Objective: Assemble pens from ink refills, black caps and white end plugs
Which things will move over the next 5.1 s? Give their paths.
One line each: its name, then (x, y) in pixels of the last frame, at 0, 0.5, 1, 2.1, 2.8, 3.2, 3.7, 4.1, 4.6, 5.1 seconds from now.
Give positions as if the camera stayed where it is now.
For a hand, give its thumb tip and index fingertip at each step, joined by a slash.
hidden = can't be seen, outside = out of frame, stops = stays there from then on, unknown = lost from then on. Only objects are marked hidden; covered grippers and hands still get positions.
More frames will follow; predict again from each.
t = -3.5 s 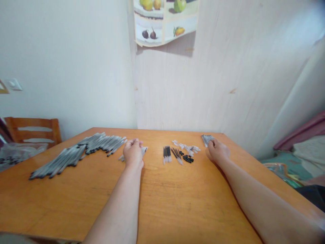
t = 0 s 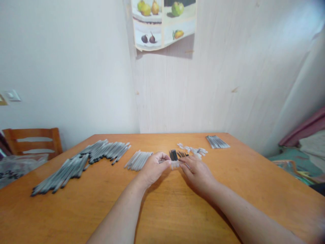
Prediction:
translucent pen barrel: (168, 161) (168, 158) (164, 159) (165, 161) (167, 159) (167, 168) (167, 165) (167, 166) (167, 172) (167, 176)
black ink refill: hidden hidden hidden (186, 160) (181, 163) (183, 146) (192, 151) (193, 152) (188, 157) (187, 158)
left hand: (171, 163)/(170, 162) (168, 156)/(169, 156) (164, 153)/(163, 156) (166, 154)/(165, 158) (165, 153)/(165, 154) (171, 159)/(172, 160) (173, 163)/(174, 164) (174, 165)/(175, 166) (178, 171)/(178, 174) (178, 171)/(179, 173)
right hand: (183, 166)/(179, 162) (181, 166)/(179, 169) (190, 164)/(192, 167) (193, 162)/(195, 166) (180, 164)/(180, 169) (195, 149)/(195, 151) (202, 149)/(205, 153) (201, 150)/(204, 154) (198, 147)/(197, 148) (197, 147)/(196, 145)

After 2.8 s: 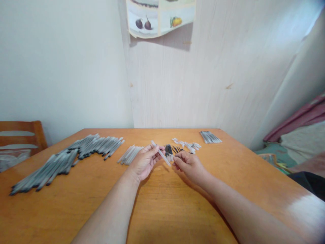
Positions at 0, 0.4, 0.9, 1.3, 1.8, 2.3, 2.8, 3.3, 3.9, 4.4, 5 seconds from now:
translucent pen barrel: (161, 154) (161, 162) (161, 160) (162, 160) (162, 166) stops
black ink refill: (175, 157) (178, 141) (187, 146) (188, 147) (183, 152) (181, 153) (173, 160) (164, 168) hidden hidden hidden
left hand: (160, 148)/(160, 148) (166, 153)/(167, 154) (168, 158)/(169, 158) (169, 160)/(169, 160) (172, 166)/(173, 168) (172, 165)/(173, 167) (173, 164)/(175, 167) (172, 161)/(173, 165) stops
right hand: (174, 159)/(174, 163) (190, 144)/(190, 145) (196, 144)/(199, 148) (195, 145)/(198, 149) (192, 142)/(191, 143) (191, 142)/(191, 140) (178, 152)/(181, 153) (177, 158)/(173, 155) (195, 145)/(193, 144) (199, 159)/(197, 158) (198, 156)/(199, 156)

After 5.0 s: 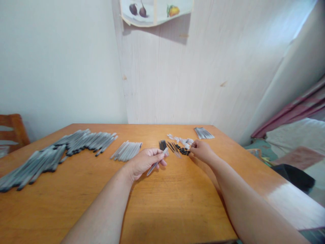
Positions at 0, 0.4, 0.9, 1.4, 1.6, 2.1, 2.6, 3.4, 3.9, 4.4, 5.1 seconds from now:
small black pen cap: (189, 152) (180, 145) (173, 151) (173, 152) (173, 152) (172, 153) (172, 154) stops
left hand: (166, 156)/(167, 160) (168, 156)/(168, 159) (169, 160)/(169, 163) (169, 161)/(169, 164) (169, 161)/(169, 164) (170, 161)/(168, 165) (170, 161)/(168, 165) (170, 161)/(168, 167) (169, 161)/(168, 167) (169, 161)/(168, 166) (170, 163)/(167, 169)
right hand: (192, 151)/(193, 151) (180, 147)/(181, 149) (174, 152)/(174, 150) (174, 152)/(174, 151) (174, 153)/(173, 152) (174, 153)/(173, 152) (173, 154)/(173, 152) (172, 154)/(173, 157) (171, 153)/(175, 158) (173, 148)/(177, 162) (171, 152)/(176, 162)

